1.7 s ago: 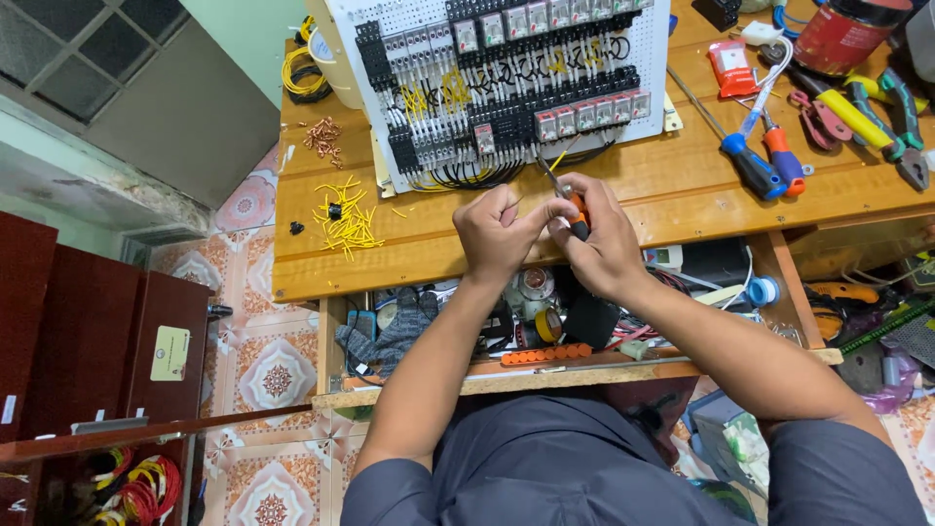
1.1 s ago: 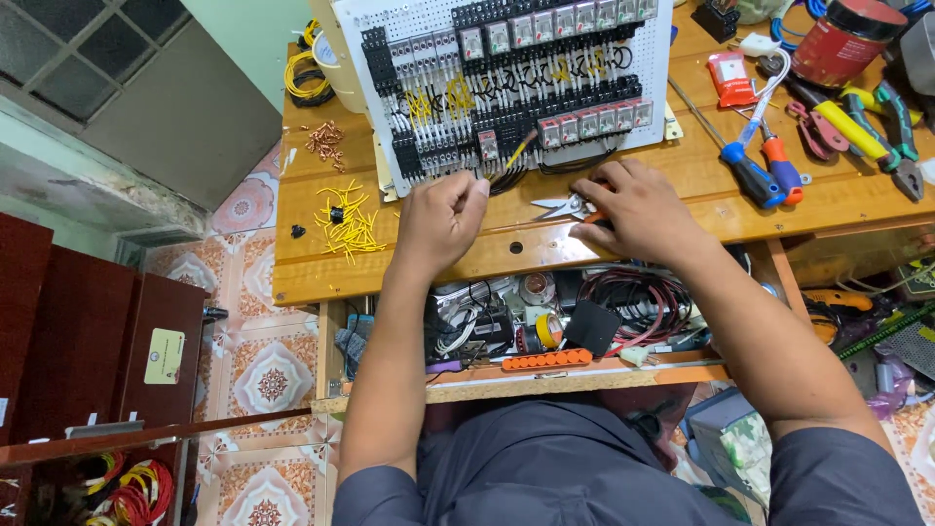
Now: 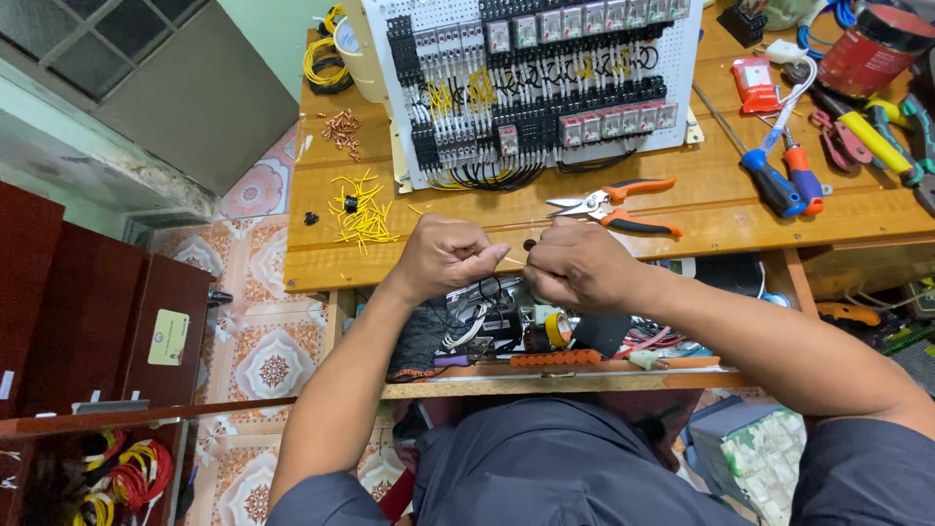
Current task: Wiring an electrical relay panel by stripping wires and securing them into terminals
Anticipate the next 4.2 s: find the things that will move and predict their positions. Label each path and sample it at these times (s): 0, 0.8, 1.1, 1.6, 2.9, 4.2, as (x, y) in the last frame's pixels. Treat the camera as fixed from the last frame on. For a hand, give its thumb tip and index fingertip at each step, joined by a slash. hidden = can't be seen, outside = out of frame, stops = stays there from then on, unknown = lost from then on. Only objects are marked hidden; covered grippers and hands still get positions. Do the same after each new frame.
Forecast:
yellow-insulated stranded copper wire: (514, 262) (493, 283) (346, 184) (319, 169) (541, 153) (539, 200)
left hand: (507, 251)/(484, 267) (476, 266)/(457, 286) (340, 189)/(332, 221) (293, 172)/(308, 201) (507, 165)/(512, 158) (535, 193)/(535, 198)
right hand: (524, 269)/(546, 278) (540, 301)/(564, 317) (549, 229)/(560, 231) (391, 235)/(397, 215) (619, 152)/(609, 148) (544, 197)/(552, 197)

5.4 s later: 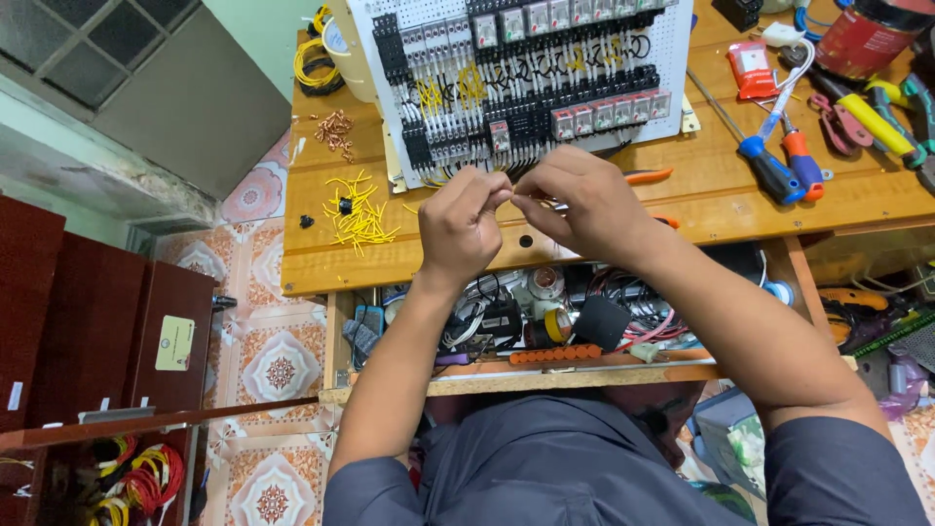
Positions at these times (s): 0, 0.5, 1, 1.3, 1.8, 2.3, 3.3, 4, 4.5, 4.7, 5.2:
yellow-insulated stranded copper wire: (513, 193) (508, 198) (538, 199) (532, 214) (541, 220) (538, 230) (517, 223) (522, 219) (548, 195) (545, 196) (539, 206)
left hand: (512, 187)/(512, 194) (497, 180)/(502, 194) (501, 211)/(493, 169) (545, 230)/(541, 203) (539, 225)/(539, 219) (533, 227)/(524, 217) (526, 217)/(519, 224) (524, 207)/(521, 215) (417, 176)/(418, 177) (368, 195)/(370, 191) (549, 226)/(533, 188)
right hand: (515, 197)/(519, 191) (514, 198)/(526, 205) (554, 191)/(554, 187) (545, 218)/(545, 213) (547, 206)/(551, 202) (543, 204)/(549, 207) (529, 217)/(525, 224) (528, 207)/(526, 214) (556, 180)/(554, 184) (552, 184)/(550, 183) (543, 194)/(550, 200)

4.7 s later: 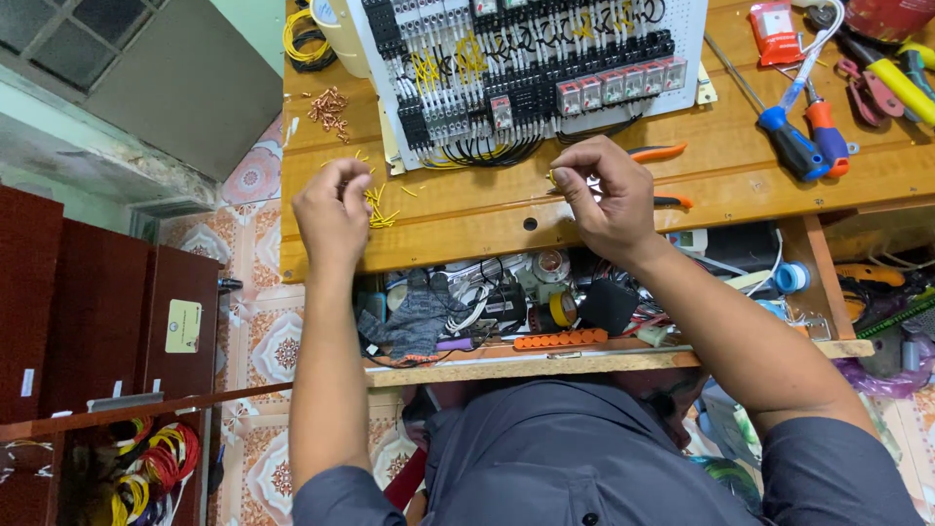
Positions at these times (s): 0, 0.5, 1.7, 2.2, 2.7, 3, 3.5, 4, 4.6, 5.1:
yellow-insulated stranded copper wire: (552, 175) (546, 186) (549, 185) (552, 214) (540, 235) (533, 240) (547, 191) (545, 188) (548, 196) (539, 194)
left hand: (365, 177)/(368, 172) (557, 207)/(539, 167) (548, 179)/(548, 174) (553, 211)/(551, 204) (550, 223)/(542, 225) (543, 235)/(529, 235) (476, 195)/(466, 195) (403, 182)/(385, 169) (543, 206)/(545, 193) (534, 197)/(536, 187)
right hand: (560, 163)/(557, 161) (550, 174)/(557, 180) (554, 185)/(551, 191) (556, 203)/(559, 212) (550, 213)/(552, 223) (557, 211)/(554, 219) (586, 177)/(590, 184) (558, 180)/(561, 181) (557, 193)/(556, 187) (549, 190)/(551, 186)

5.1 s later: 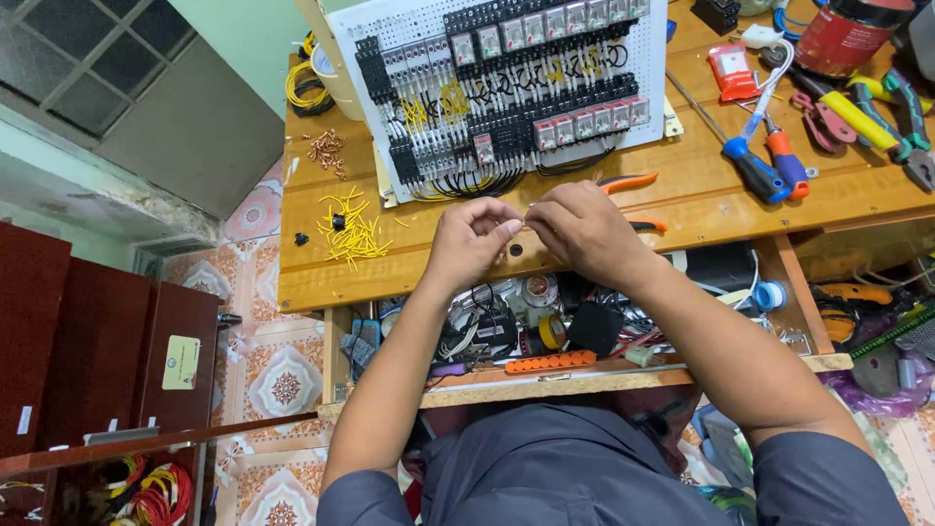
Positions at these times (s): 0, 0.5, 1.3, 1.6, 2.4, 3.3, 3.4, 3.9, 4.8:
yellow-insulated stranded copper wire: (523, 224) (528, 246) (518, 239) (521, 245) (506, 236) (492, 280) (495, 286) (509, 222) (515, 225)
left hand: (519, 226)/(520, 217) (533, 239)/(523, 233) (516, 238)/(509, 239) (510, 245)/(504, 242) (500, 217)/(486, 219) (383, 180)/(370, 194) (355, 177)/(330, 195) (365, 213)/(356, 206) (494, 223)/(509, 224)
right hand: (531, 219)/(533, 215) (526, 224)/(525, 220) (533, 220)/(527, 223) (533, 220)/(527, 225) (514, 223)/(507, 217) (499, 277)/(506, 284) (510, 284)/(519, 287) (530, 224)/(528, 221) (532, 221)/(528, 219)

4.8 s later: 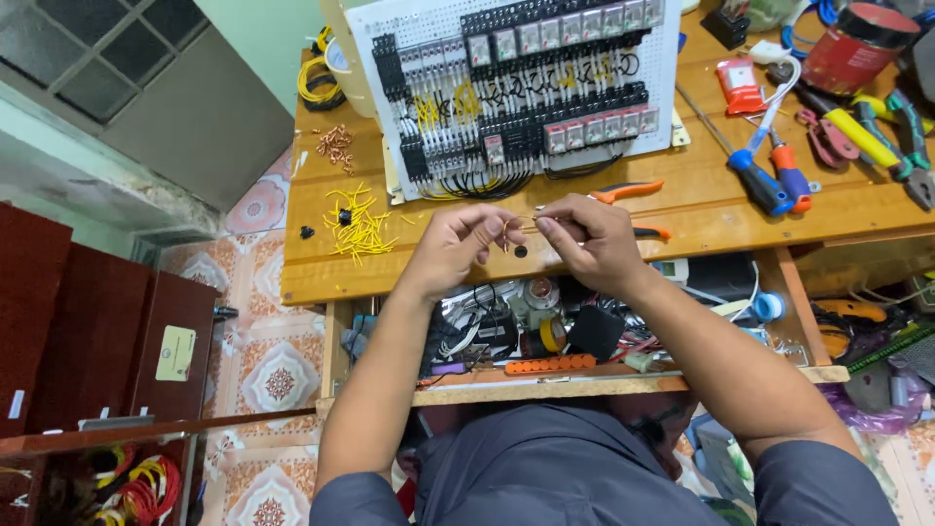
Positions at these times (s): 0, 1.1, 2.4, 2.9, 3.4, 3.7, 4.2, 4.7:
yellow-insulated stranded copper wire: (523, 222) (524, 258) (530, 249) (530, 255) (529, 275) (527, 277) (527, 248) (528, 240)
left hand: (503, 219)/(517, 221) (517, 269)/(515, 260) (534, 261)/(533, 246) (526, 256)/(521, 260) (510, 284)/(509, 285) (508, 286)/(508, 289) (488, 240)/(482, 236) (387, 207)/(376, 202)
right hand: (540, 219)/(536, 217) (526, 257)/(539, 255) (540, 233)/(541, 232) (538, 246)/(539, 248) (539, 262)/(536, 273) (542, 257)/(538, 271) (548, 245)/(550, 253) (539, 227)/(541, 234)

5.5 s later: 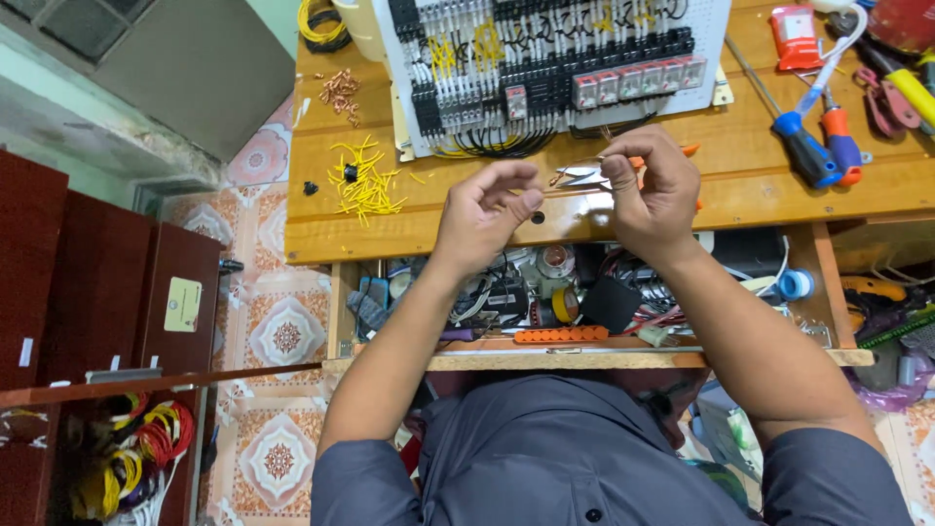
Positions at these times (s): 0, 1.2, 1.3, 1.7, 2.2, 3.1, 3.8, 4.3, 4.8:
yellow-insulated stranded copper wire: (579, 167) (586, 169) (586, 170) (583, 170) (570, 166) (551, 169) (545, 189) (532, 196) (529, 194)
left hand: (543, 196)/(534, 167) (559, 194)/(536, 137) (569, 200)/(553, 148) (558, 185)/(555, 171) (534, 167)/(539, 158) (532, 165)/(535, 163) (539, 172)/(535, 172) (527, 168)/(528, 168) (524, 171)/(522, 175)
right hand: (609, 152)/(603, 157) (612, 153)/(606, 159) (611, 155)/(603, 158) (607, 158)/(601, 162) (590, 166)/(587, 166) (577, 169)/(576, 166) (560, 194)/(554, 189) (549, 205)/(544, 198) (541, 207)/(539, 203)

